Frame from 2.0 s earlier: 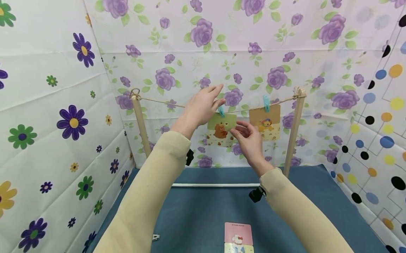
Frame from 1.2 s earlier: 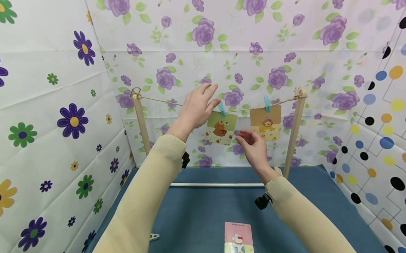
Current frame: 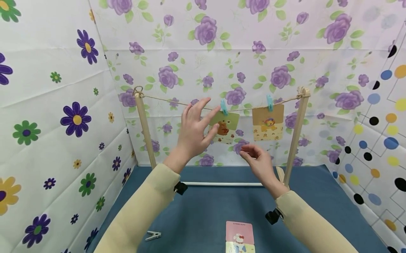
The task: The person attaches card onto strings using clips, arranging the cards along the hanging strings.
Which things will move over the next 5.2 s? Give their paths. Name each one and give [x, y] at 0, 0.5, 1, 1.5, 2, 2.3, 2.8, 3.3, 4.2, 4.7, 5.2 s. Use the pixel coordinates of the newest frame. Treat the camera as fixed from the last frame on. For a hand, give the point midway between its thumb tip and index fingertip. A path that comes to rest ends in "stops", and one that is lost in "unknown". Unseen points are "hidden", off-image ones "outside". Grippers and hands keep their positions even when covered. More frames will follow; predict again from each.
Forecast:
left hand: [216, 116] [214, 139] [208, 156] [196, 172] [187, 186] [181, 192] [171, 199] [163, 209] [156, 229] [155, 234] [154, 237]
right hand: [237, 149] [239, 157] [240, 165] [242, 174] [238, 187] [238, 194] [241, 211] [242, 217] [240, 225] [240, 228] [240, 228]

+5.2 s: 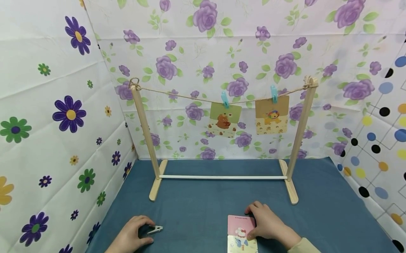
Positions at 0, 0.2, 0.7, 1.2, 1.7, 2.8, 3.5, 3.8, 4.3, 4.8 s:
pink and yellow cartoon card: [242, 235] [242, 235] [242, 235] [242, 235] [242, 235] [242, 235] [242, 234] [242, 232] [242, 226] [240, 219]
white clothespin: [155, 229] [155, 229] [155, 229] [155, 229] [156, 227] [155, 221] [158, 219] [160, 220] stops
left hand: [155, 231] [155, 231] [154, 230] [153, 229] [154, 227] [153, 219] [155, 218] [157, 219] stops
right hand: [242, 223] [243, 224] [243, 225] [243, 225] [243, 224] [243, 224] [241, 222] [241, 219] [242, 211] [243, 205]

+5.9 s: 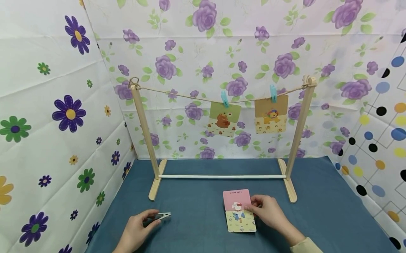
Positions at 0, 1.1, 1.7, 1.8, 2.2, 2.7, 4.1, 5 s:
pink and yellow cartoon card: [239, 211] [238, 195] [235, 189] [236, 188] [235, 185] [229, 186] [213, 172] [210, 163]
white clothespin: [164, 216] [165, 211] [165, 210] [165, 210] [167, 210] [167, 204] [169, 156] [173, 143]
left hand: [160, 213] [161, 209] [162, 208] [162, 207] [164, 207] [164, 202] [166, 155] [169, 142]
right hand: [242, 204] [241, 190] [240, 184] [240, 183] [239, 180] [234, 179] [218, 166] [215, 158]

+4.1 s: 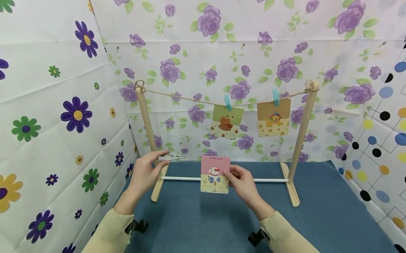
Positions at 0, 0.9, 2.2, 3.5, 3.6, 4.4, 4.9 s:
pink and yellow cartoon card: [215, 174] [212, 165] [195, 141] [190, 125] [190, 125] [185, 125] [184, 124]
white clothespin: [173, 157] [176, 145] [178, 112] [173, 95] stops
left hand: [169, 157] [173, 144] [172, 110] [168, 87] stops
right hand: [220, 169] [218, 160] [200, 135] [196, 120] [197, 119] [192, 118] [190, 118]

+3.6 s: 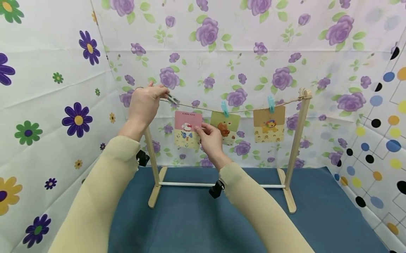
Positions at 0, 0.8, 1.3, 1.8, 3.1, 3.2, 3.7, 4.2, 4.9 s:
pink and yellow cartoon card: [188, 130] [183, 130] [183, 129] [180, 128] stops
left hand: [167, 92] [164, 90] [165, 93] [167, 96] [170, 98] [170, 98] [170, 98] [170, 99] [174, 99]
right hand: [194, 125] [190, 124] [189, 123] stops

